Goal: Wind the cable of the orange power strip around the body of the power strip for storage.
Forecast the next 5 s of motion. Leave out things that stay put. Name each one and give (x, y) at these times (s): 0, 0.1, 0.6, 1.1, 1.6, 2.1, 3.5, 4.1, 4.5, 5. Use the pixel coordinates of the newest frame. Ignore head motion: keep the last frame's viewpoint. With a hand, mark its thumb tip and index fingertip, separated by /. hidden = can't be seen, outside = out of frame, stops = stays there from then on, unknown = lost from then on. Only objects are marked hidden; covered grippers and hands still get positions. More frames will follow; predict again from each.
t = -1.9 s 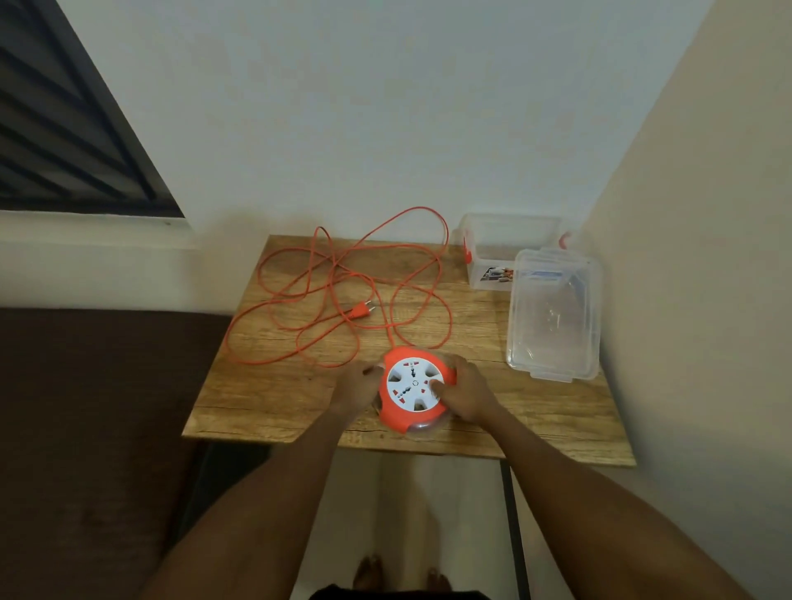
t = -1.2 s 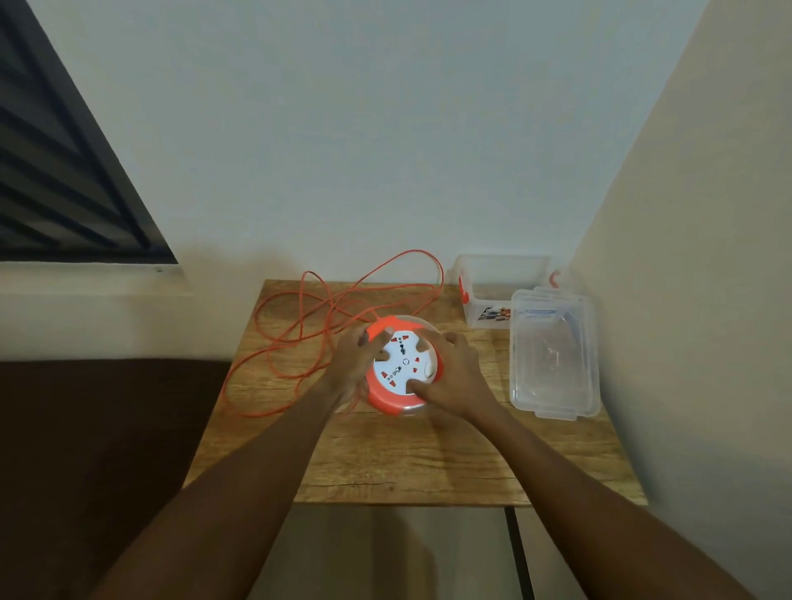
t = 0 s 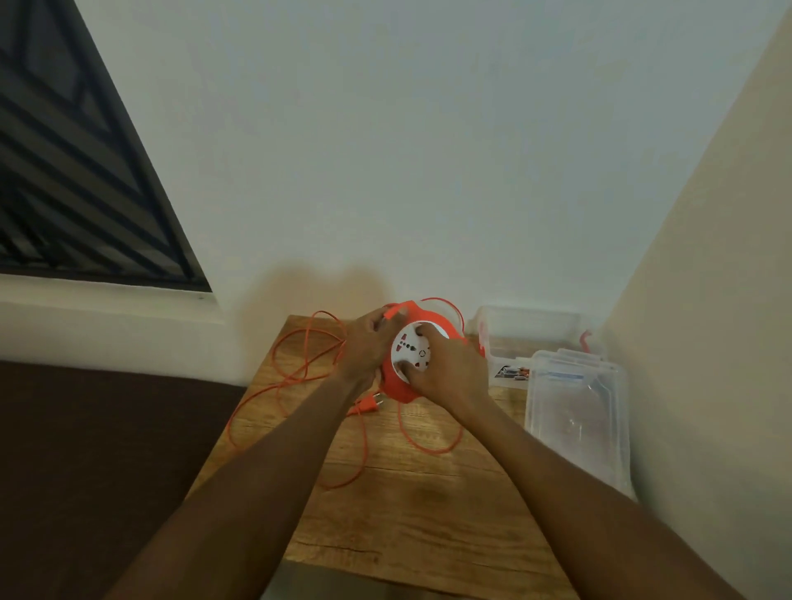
orange round power strip reel with cable: (420, 353) (426, 356) (403, 353) (406, 367) (417, 348) (398, 339) (397, 349) (395, 341) (397, 323) (389, 331)
left hand: (404, 309)/(410, 309) (408, 317)/(413, 317) (388, 310)/(397, 315) (403, 317)/(408, 332) (397, 308)/(406, 314) (387, 294)/(397, 301) (388, 300)/(399, 315) (389, 293)/(400, 306) (384, 280)/(394, 285) (376, 286)/(385, 290)
right hand: (398, 359)/(420, 321) (405, 347)/(439, 336) (428, 377)/(395, 356) (426, 379)/(388, 370) (397, 355)/(431, 334) (432, 354)/(396, 349) (431, 362)/(403, 371) (419, 351)/(373, 352) (394, 343)/(382, 300) (413, 361)/(386, 356)

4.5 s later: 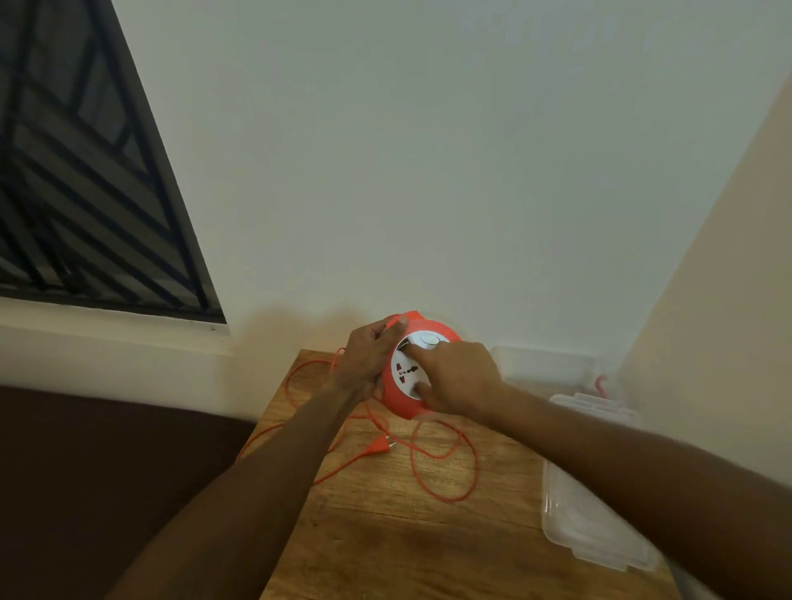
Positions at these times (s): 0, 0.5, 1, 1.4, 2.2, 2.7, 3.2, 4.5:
orange round power strip reel with cable: (422, 365) (413, 373) (410, 374) (414, 375) (420, 353) stops
left hand: (405, 320)/(415, 325) (396, 325)/(405, 329) (398, 325)/(405, 336) (404, 327)/(410, 337) (399, 308)/(409, 310) (389, 303)/(401, 310) stops
right hand: (414, 384)/(402, 340) (433, 403)/(406, 396) (442, 391)/(406, 396) (439, 384)/(384, 375) (399, 345)/(425, 324) (433, 378)/(394, 369) (423, 375)/(398, 325) (428, 373)/(401, 331)

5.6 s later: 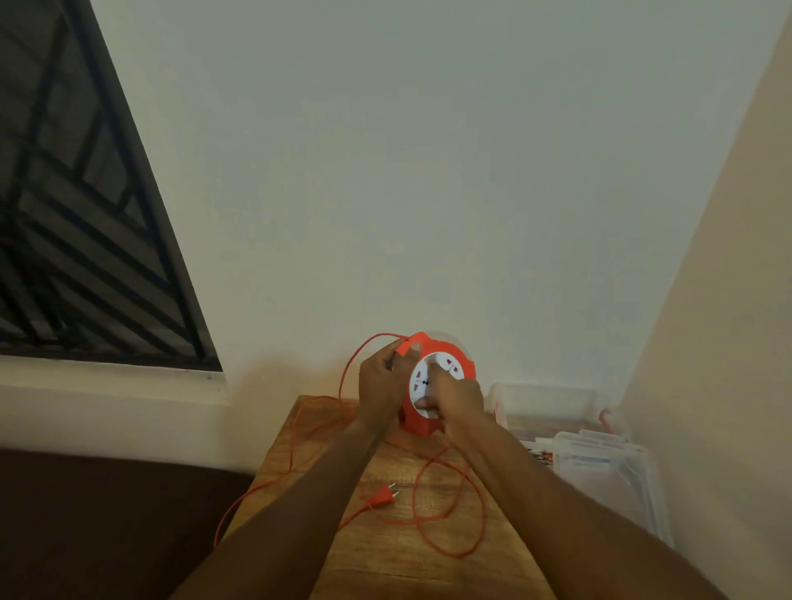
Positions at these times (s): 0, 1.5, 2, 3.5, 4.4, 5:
orange round power strip reel with cable: (436, 384) (431, 373) (424, 367) (417, 342) (418, 364) (410, 369)
left hand: (413, 344)/(420, 346) (402, 333)/(406, 334) (387, 329)/(398, 335) (385, 303)/(391, 307) (393, 321)/(400, 323) (384, 323)/(393, 333)
right hand: (432, 359)/(443, 382) (411, 361)/(439, 348) (407, 374)/(423, 347) (415, 356)/(429, 331) (408, 385)/(401, 341) (419, 406)/(401, 381)

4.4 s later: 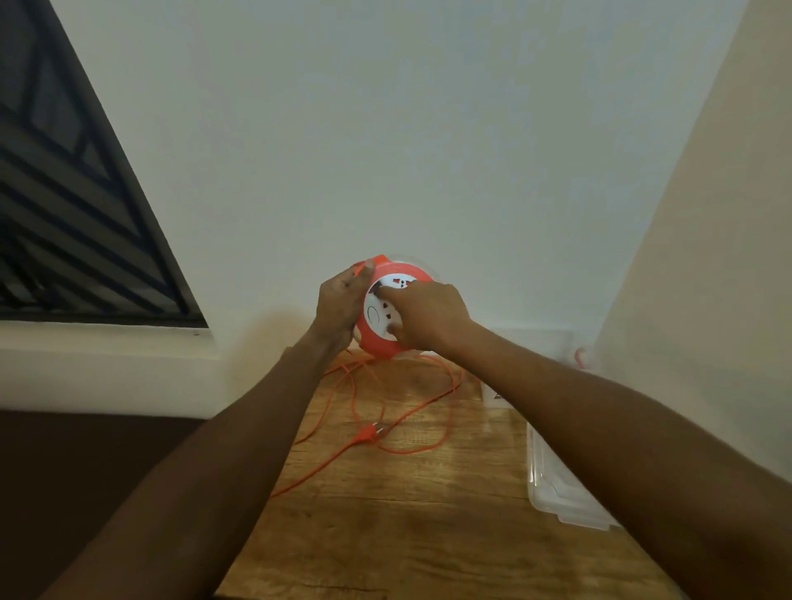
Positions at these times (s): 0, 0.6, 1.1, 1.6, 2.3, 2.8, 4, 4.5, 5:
orange round power strip reel with cable: (396, 307) (388, 311) (391, 331) (387, 316) (379, 325) (387, 337) (395, 322) (388, 348) (384, 356)
left hand: (370, 264)/(378, 267) (361, 267)/(371, 277) (383, 282)/(390, 294) (363, 273)/(371, 278) (355, 278)/(366, 288) (385, 282)/(390, 304) (361, 285)/(370, 293) (368, 301)/(377, 305) (375, 306)/(384, 318)
right hand: (386, 327)/(378, 284) (397, 345)/(379, 323) (408, 358)/(367, 345) (381, 339)/(364, 294) (406, 347)/(376, 330) (395, 352)/(383, 334) (389, 334)/(396, 316) (419, 365)/(379, 359) (399, 373)/(371, 357)

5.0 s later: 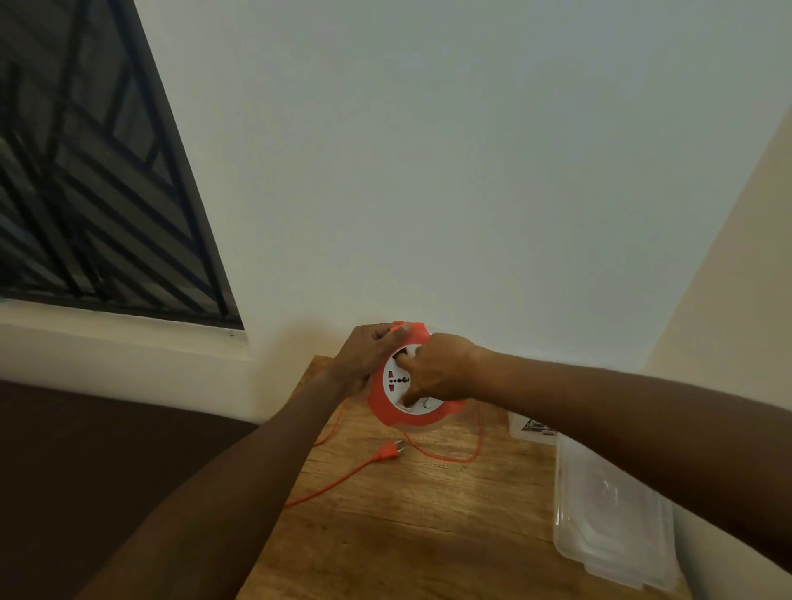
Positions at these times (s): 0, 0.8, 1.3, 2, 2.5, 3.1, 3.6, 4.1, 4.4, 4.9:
orange round power strip reel with cable: (415, 376) (428, 340) (434, 337) (417, 357) (417, 346) (421, 348) (441, 376) (458, 367) (492, 373) (493, 375)
left hand: (410, 325)/(417, 337) (398, 299)/(404, 299) (408, 296)/(413, 295) (402, 307)/(409, 320) (398, 297)/(404, 300) (399, 300)/(406, 305) (411, 312)/(425, 334) (387, 357)/(380, 369) (309, 321)/(308, 323) (278, 407)/(263, 415)
right hand: (428, 394)/(401, 375) (406, 349)/(424, 311) (423, 346)/(444, 338) (441, 372)/(400, 369) (411, 361)/(398, 336) (424, 332)/(428, 326) (418, 340)/(426, 329) (437, 326)/(439, 316) (466, 338)/(472, 328) (466, 341)/(474, 330)

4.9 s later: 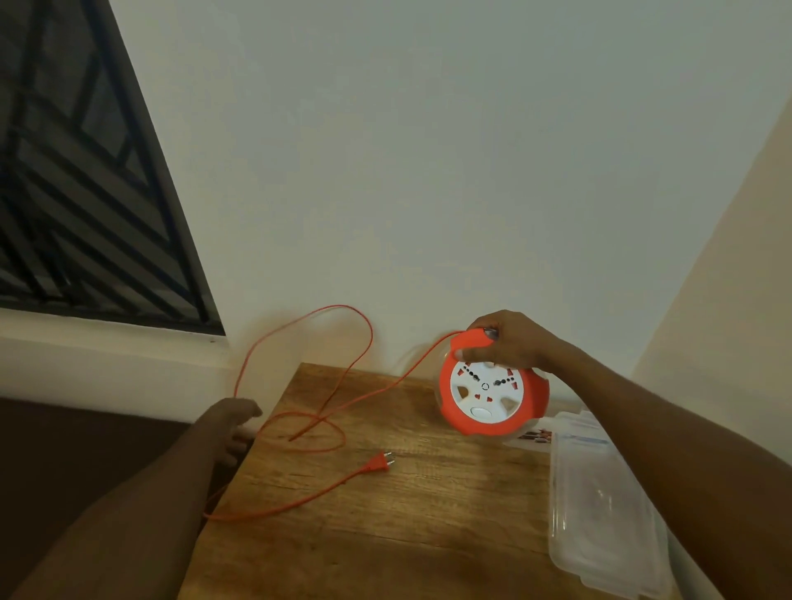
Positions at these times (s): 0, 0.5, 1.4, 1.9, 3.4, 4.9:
orange round power strip reel with cable: (488, 386) (482, 387) (470, 402) (435, 413) (400, 403) (391, 408)
left hand: (262, 421)/(245, 429) (304, 455)/(319, 428) (368, 485)/(380, 481) (412, 378)/(429, 384) (391, 356)/(396, 358) (379, 358)/(385, 369)
right hand: (461, 351)/(468, 339) (452, 355)/(458, 343) (436, 373)/(443, 350) (405, 376)/(420, 375) (403, 420)/(382, 385) (380, 422)/(384, 409)

